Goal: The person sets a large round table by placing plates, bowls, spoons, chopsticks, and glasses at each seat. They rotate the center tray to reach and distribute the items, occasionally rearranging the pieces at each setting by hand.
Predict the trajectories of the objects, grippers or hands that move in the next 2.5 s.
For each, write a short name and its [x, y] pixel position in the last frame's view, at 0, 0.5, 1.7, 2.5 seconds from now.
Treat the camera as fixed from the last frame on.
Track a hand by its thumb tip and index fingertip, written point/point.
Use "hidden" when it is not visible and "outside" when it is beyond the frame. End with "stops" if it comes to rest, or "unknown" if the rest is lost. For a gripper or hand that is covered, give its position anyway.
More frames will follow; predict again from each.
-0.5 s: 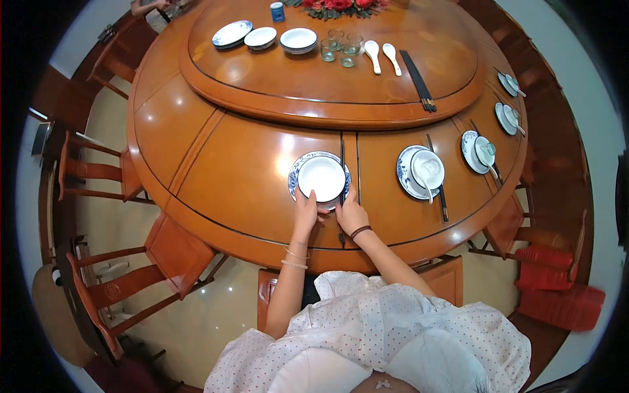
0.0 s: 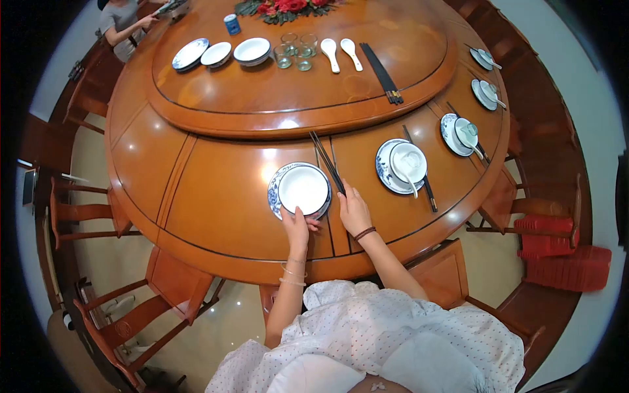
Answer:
white bowl with blue rim: [303, 190] [362, 129] [351, 94] [215, 47]
pair of black chopsticks: [332, 171] [393, 69] hidden hidden
left hand: [297, 205]/[291, 199] [354, 141]/[350, 138] [343, 103]/[338, 102] [209, 55]/[205, 54]
right hand: [341, 194]/[346, 179] [401, 87]/[403, 85] [370, 75]/[361, 85] [230, 49]/[237, 39]

